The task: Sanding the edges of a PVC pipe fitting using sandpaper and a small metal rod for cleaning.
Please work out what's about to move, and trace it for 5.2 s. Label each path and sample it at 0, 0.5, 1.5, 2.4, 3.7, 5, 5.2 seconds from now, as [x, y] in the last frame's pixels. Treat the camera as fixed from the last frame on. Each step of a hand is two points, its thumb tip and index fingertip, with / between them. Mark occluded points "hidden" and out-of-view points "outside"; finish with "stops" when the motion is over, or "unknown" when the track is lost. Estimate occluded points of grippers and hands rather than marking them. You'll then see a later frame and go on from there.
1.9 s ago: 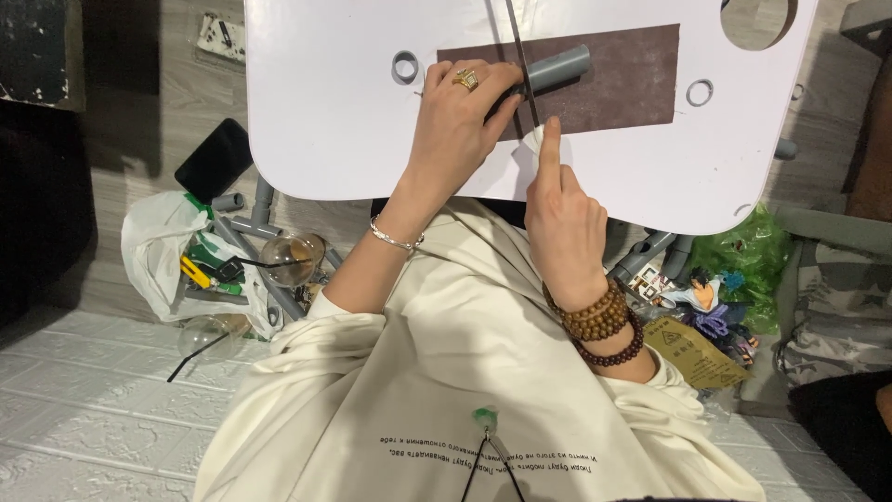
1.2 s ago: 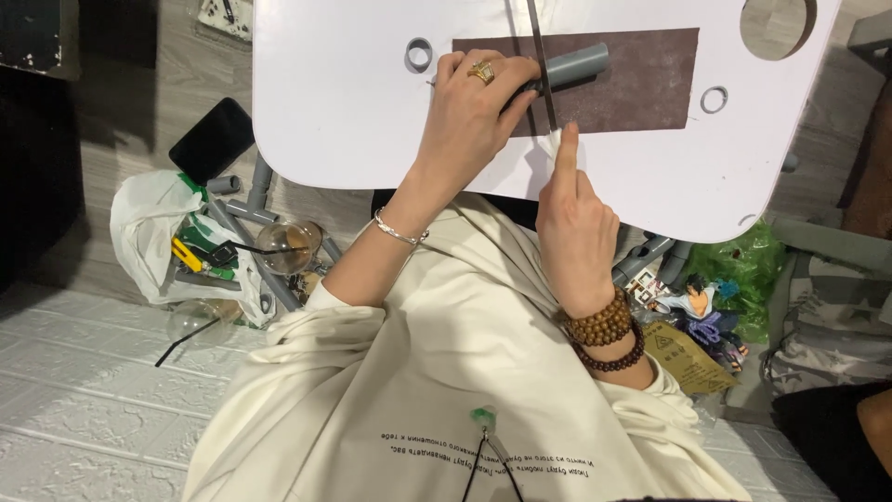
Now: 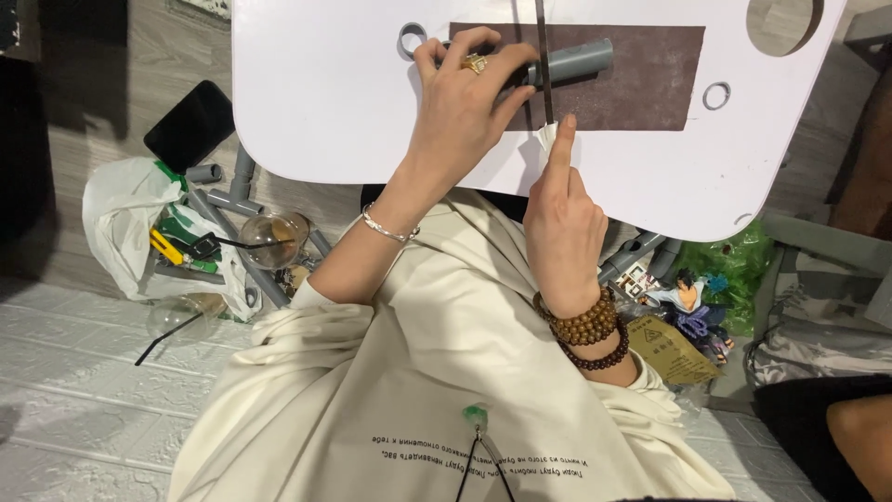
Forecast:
small grey PVC ring: hidden [487, 91] [449, 67] stops
left hand: [531, 89]/[533, 56] [507, 71]/[503, 77] [533, 85]/[533, 95] [533, 82]/[533, 95] [530, 81]/[529, 98] [529, 76]/[527, 97] [527, 74]/[526, 96]

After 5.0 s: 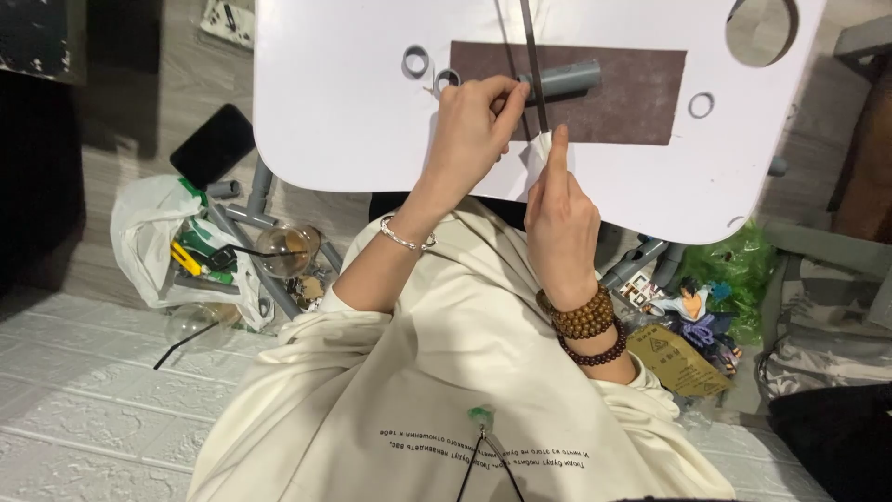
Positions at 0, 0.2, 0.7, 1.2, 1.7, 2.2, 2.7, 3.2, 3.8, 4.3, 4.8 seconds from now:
hacksaw blade with white wrapped handle: [534, 60] [531, 51] [530, 44] [530, 40] [533, 41] [530, 36] [531, 49] [534, 59] [529, 64] [533, 56] [533, 54]
left hand: [524, 90]/[523, 110] [522, 88]/[523, 109] [513, 79]/[519, 95] [515, 78]/[520, 90] [517, 78]/[521, 86] [516, 79]/[521, 86] [517, 89]/[520, 90] [518, 91]/[525, 92] [518, 91]/[524, 89] [521, 94]/[527, 96] [521, 92]/[529, 100]
right hand: [545, 184]/[567, 126] [543, 178]/[564, 123] [549, 168]/[557, 119] [547, 167]/[559, 112] [538, 169]/[557, 112] [535, 170]/[556, 113] [533, 181]/[553, 126] [535, 190]/[553, 136] stops

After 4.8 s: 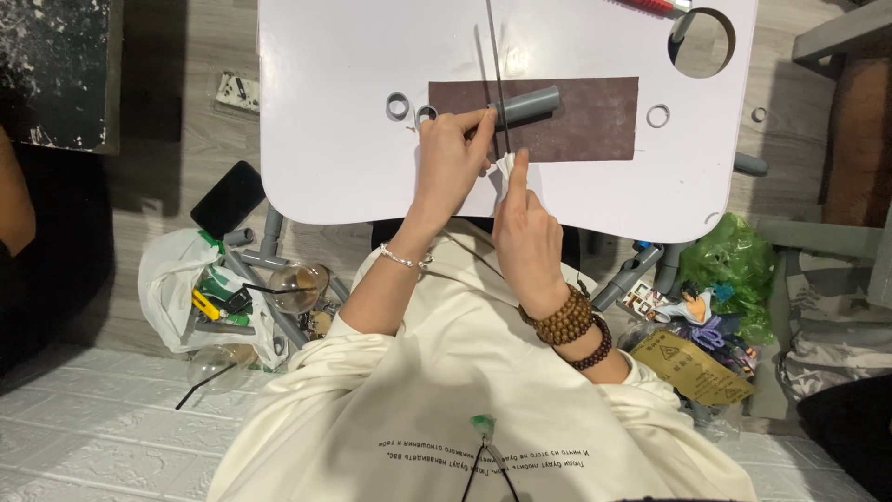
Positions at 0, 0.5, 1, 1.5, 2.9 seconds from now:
hacksaw blade with white wrapped handle: [499, 82] [493, 90] [496, 105] [498, 103] [491, 101]
left hand: [489, 116]/[499, 123] [490, 114]/[497, 134] [492, 108]/[500, 107] [492, 107]/[498, 103] [488, 116]/[493, 131]
right hand: [515, 202]/[525, 152] [508, 208]/[519, 158] [513, 219]/[529, 161] stops

